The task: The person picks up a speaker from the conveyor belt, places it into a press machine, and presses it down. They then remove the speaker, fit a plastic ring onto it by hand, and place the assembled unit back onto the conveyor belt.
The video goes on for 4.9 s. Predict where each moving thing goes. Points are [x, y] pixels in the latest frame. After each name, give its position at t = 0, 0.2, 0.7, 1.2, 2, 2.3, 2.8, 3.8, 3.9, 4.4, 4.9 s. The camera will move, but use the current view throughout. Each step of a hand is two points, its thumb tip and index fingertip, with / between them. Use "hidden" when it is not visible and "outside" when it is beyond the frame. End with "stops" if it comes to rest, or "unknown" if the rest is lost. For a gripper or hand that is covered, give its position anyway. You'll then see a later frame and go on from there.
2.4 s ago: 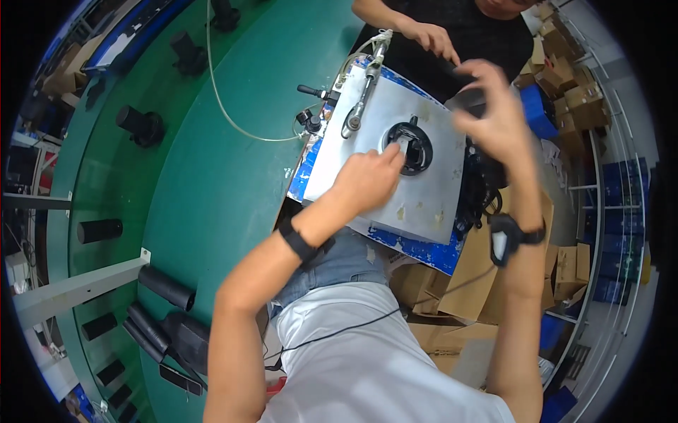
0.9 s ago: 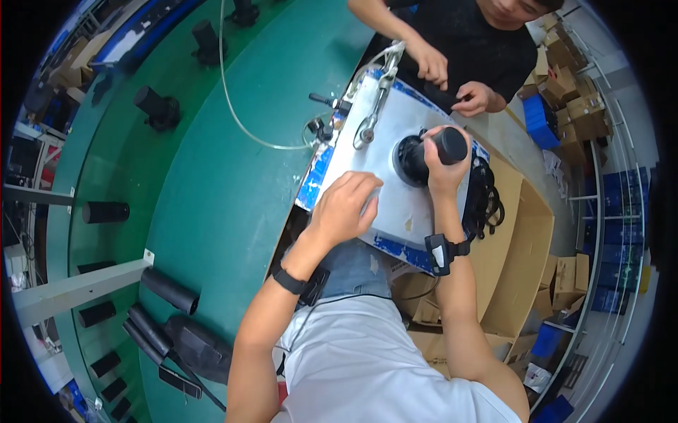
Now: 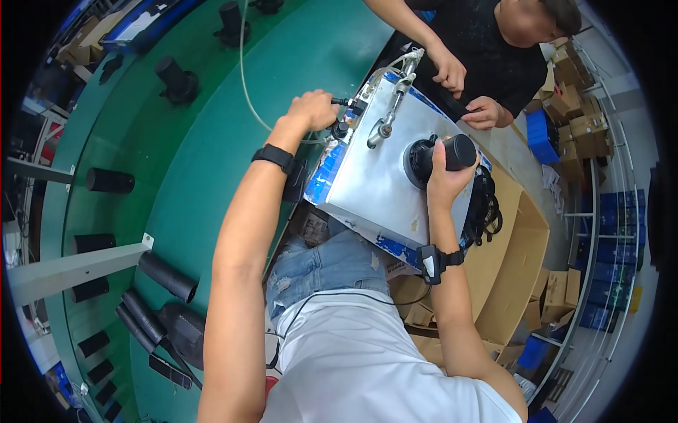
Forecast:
black cylindrical speaker: [447, 155] [534, 130] [144, 119] [161, 92] stops
black cylindrical speaker: [110, 181] [110, 181] [110, 181] [110, 181] [422, 188] [463, 221] [465, 207] [443, 154] [441, 153] [434, 152] [175, 117]
left hand: [333, 106]/[326, 100] [327, 111]/[315, 67] [170, 115]/[140, 117] [108, 140]/[94, 144] [375, 216]/[352, 159] [396, 210]/[413, 226] [401, 195]/[421, 242] [348, 124]/[348, 116] [327, 86]/[323, 81] [316, 104]/[314, 90] [212, 132]/[177, 117]
right hand: [439, 141]/[457, 140] [540, 117]/[532, 110] [317, 214]/[320, 164] [357, 229]/[358, 191] [418, 193]/[388, 164] [504, 214]/[475, 168] [507, 210]/[508, 175] [443, 142]/[452, 131] [442, 138]/[452, 130] [467, 135]/[470, 131] [317, 178]/[339, 97]

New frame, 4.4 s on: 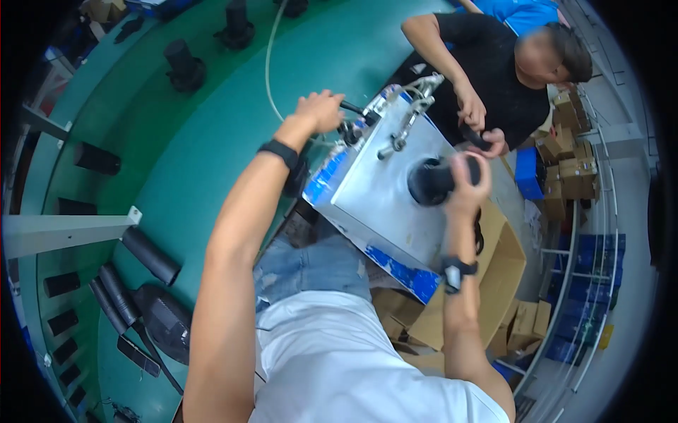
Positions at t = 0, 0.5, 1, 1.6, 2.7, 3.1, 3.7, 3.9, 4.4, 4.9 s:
black cylindrical speaker: [447, 177] [208, 84] [164, 88] stops
black cylindrical speaker: [97, 159] [97, 159] [97, 159] [226, 206] [457, 246] [473, 188] [452, 180] [451, 181] [454, 177] [249, 83]
black press valve lever: [351, 107] [360, 105] [360, 105] [360, 105] [360, 105] [360, 105] [360, 105] [364, 108] [356, 107] [358, 104]
left hand: [341, 107]/[340, 93] [242, 109]/[207, 85] [124, 87]/[106, 93] [210, 171]/[209, 153] [411, 241]/[416, 246] [400, 235]/[403, 220] [376, 145]/[378, 133] [363, 98]/[354, 89] [357, 109]/[345, 101] [273, 114]/[248, 59]
right hand: [480, 166]/[483, 163] [352, 179]/[385, 107] [360, 218]/[370, 179] [349, 225]/[343, 195] [502, 263]/[499, 224] [481, 189]/[494, 167] [453, 180]/[459, 154] [451, 174]/[460, 165] [476, 168]/[478, 161] [356, 144]/[377, 79]

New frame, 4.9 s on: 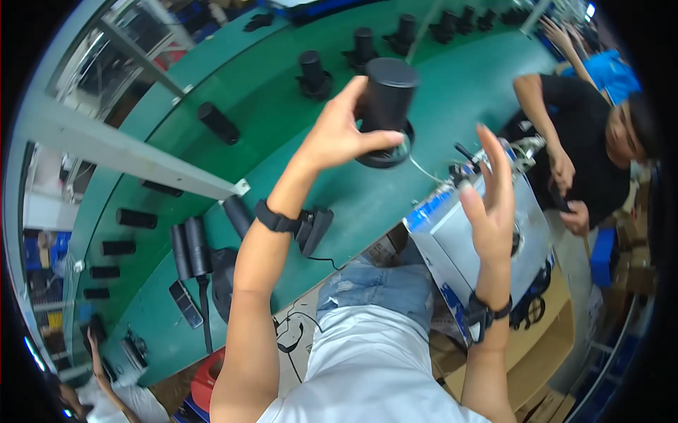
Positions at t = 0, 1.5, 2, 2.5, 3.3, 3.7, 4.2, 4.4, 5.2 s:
black cylindrical speaker: [387, 109] [328, 63] stops
black cylindrical speaker: [218, 123] [440, 239] [515, 282] [562, 275] [529, 238] [527, 243] [536, 237] [536, 224] [283, 96]
left hand: [407, 142]/[392, 89] [460, 216]/[469, 164] [472, 259]/[477, 288] [474, 266]/[480, 261] [471, 263]/[475, 259] [473, 143]/[466, 133] [467, 151]/[462, 128] [502, 225]/[521, 169] [266, 86]/[248, 86]
right hand: [469, 185]/[493, 135] [477, 232]/[423, 213] [554, 301]/[549, 253] [567, 295]/[582, 269] [531, 227]/[547, 224] [528, 230]/[537, 226] [568, 235]/[570, 228] [563, 232]/[575, 194] [452, 256]/[461, 229]

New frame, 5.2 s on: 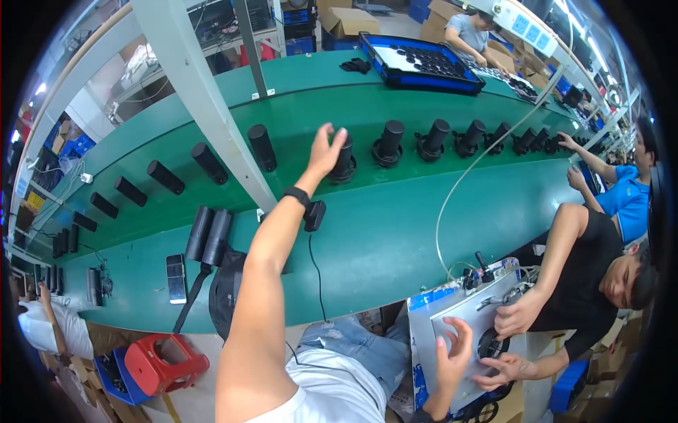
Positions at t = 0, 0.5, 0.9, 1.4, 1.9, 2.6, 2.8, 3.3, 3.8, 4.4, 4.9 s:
black cylindrical speaker: [262, 147] [325, 247] [397, 349] [468, 371] [520, 390] [514, 346] [514, 347] [511, 347] [553, 384] [502, 392] [418, 294]
left hand: [342, 136]/[326, 127] [293, 150]/[293, 146] [387, 338]/[404, 338] [439, 355]/[444, 357] [439, 352]/[446, 347] [444, 341]/[450, 339] [449, 336]/[455, 335] [484, 256]/[479, 249] [487, 253]/[490, 240] [457, 376]/[490, 335] [401, 316]/[428, 274]
right hand: [438, 341]/[454, 321] [433, 347]/[446, 330] [427, 330]/[400, 300] [498, 373]/[495, 342] [515, 400]/[535, 383] [510, 337]/[523, 335] [508, 341]/[519, 336] [505, 339]/[517, 339] [549, 378]/[559, 365] outside/[535, 386] [398, 315]/[431, 282]

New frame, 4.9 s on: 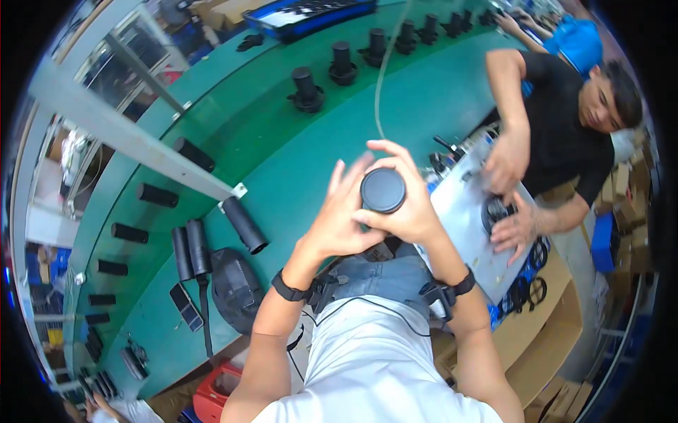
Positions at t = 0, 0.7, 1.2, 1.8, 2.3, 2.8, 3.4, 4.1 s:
black cylindrical speaker: [382, 192] [271, 121] [274, 108] stops
black cylindrical speaker: [194, 154] [194, 154] [274, 183] [425, 240] [517, 246] [515, 213] [510, 218] [511, 219]
left hand: [377, 222]/[377, 167] [275, 111]/[252, 108] [214, 140]/[208, 135] [421, 213]/[439, 199] [470, 248]/[474, 247] [458, 246]/[462, 242] [460, 226]/[465, 224] [446, 148]/[440, 141]
right hand: [363, 216]/[379, 170] [394, 254]/[395, 226] [389, 256]/[388, 229] [459, 230]/[411, 206] [550, 251]/[553, 218] [512, 200]/[528, 195] [509, 204]/[520, 197] [509, 201]/[521, 196]

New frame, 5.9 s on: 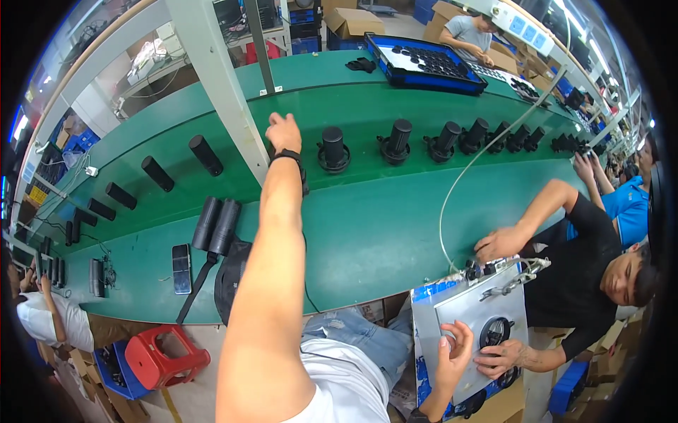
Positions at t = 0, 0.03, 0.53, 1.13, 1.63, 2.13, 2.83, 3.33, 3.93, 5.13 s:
black cylindrical speaker: hidden hidden [432, 349] [490, 373] [516, 338] [514, 341] [510, 341] [513, 339] [376, 181] [335, 153]
left hand: [289, 129]/[284, 120] [294, 127]/[290, 118] [433, 333]/[463, 324] [453, 352]/[450, 372] [436, 353]/[438, 358] [440, 352]/[442, 356] [498, 256]/[497, 248] [484, 260]/[486, 246] [392, 206]/[376, 176] [272, 129]/[264, 123]
right hand: [441, 341]/[458, 322] [441, 342]/[458, 324] [468, 332]/[430, 289] [525, 389]/[532, 358] [517, 326]/[531, 327] [516, 328]/[527, 327] [511, 330]/[520, 332] [523, 337]/[532, 336] [437, 323]/[458, 299] [429, 332]/[442, 315]

